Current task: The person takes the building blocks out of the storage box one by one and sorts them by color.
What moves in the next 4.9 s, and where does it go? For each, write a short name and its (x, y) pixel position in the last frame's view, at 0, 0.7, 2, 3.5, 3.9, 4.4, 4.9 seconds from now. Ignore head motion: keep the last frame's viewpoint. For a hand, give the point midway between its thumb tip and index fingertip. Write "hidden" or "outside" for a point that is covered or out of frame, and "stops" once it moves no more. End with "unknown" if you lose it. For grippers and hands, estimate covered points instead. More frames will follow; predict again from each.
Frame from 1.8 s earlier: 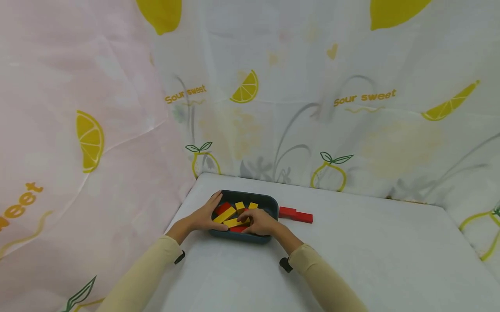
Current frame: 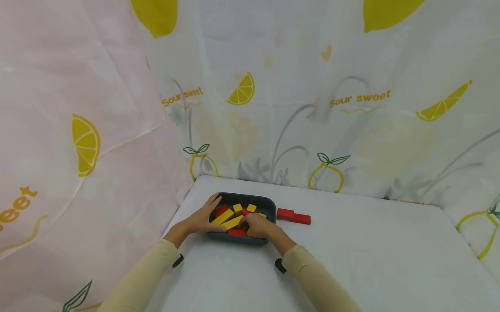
red rectangular block: (237, 232) (236, 231) (236, 219) (242, 213) (261, 211) (305, 210) (321, 217)
right hand: (239, 234) (236, 234) (233, 223) (239, 217) (260, 214) (303, 213) (320, 221)

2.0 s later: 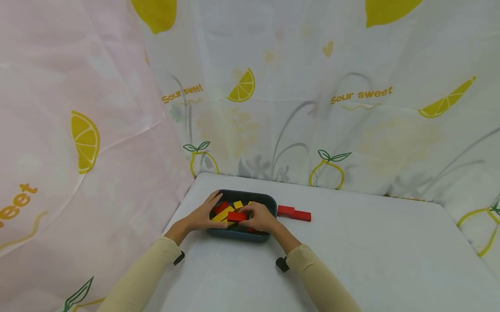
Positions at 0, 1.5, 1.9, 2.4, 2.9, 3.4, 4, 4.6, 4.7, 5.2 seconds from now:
red rectangular block: (237, 217) (243, 210) (262, 208) (306, 208) (322, 214) (322, 219) stops
right hand: (234, 220) (240, 214) (260, 211) (304, 210) (321, 218) stops

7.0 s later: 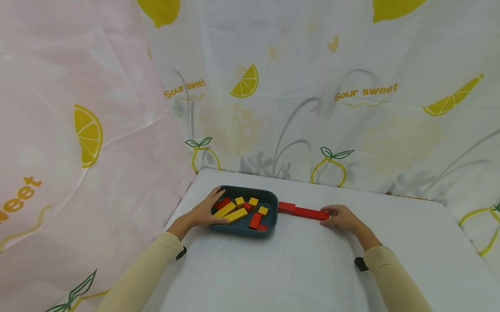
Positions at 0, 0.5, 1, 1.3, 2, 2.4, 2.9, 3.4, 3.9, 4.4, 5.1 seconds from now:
red rectangular block: (223, 203) (223, 203) (223, 203) (223, 203) (223, 203) (223, 203) (223, 203) (223, 206) (225, 205) (224, 206) (235, 202)
right hand: (317, 218) (318, 214) (312, 200) (293, 200) (237, 205) (222, 203) (217, 203) (223, 205) (221, 207) (221, 207) (231, 204)

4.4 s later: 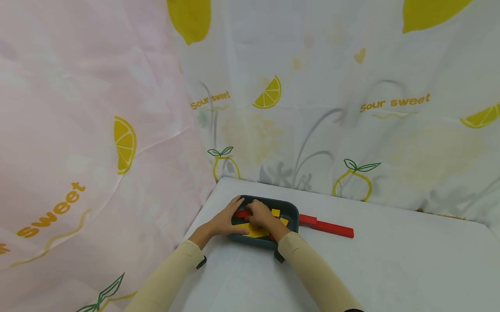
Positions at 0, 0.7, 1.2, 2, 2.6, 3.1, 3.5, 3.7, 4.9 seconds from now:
red rectangular block: (244, 214) (255, 211) (268, 213) (306, 213) (338, 215) (353, 221) (365, 225) (368, 227) (365, 234)
right hand: (241, 215) (251, 213) (262, 217) (299, 218) (333, 218) (349, 223) (361, 227) (365, 229) (361, 237)

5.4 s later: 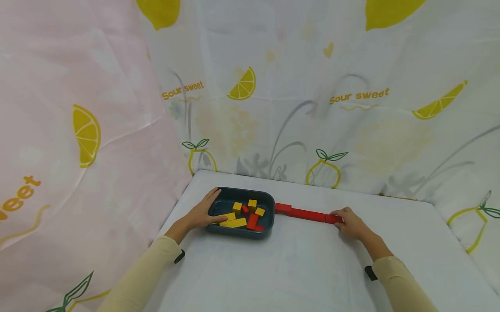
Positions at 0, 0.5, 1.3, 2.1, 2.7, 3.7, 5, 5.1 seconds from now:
right hand: (330, 222) (329, 221) (329, 221) (328, 222) (329, 220) (297, 213) (245, 213) (244, 214)

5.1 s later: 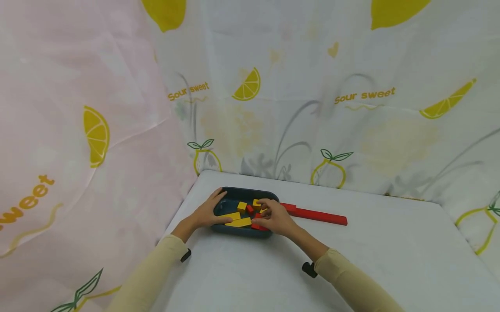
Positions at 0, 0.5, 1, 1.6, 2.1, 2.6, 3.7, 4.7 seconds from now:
red rectangular block: (257, 221) (257, 221) (254, 217) (254, 217) (253, 215) (256, 213) (254, 211) (262, 216)

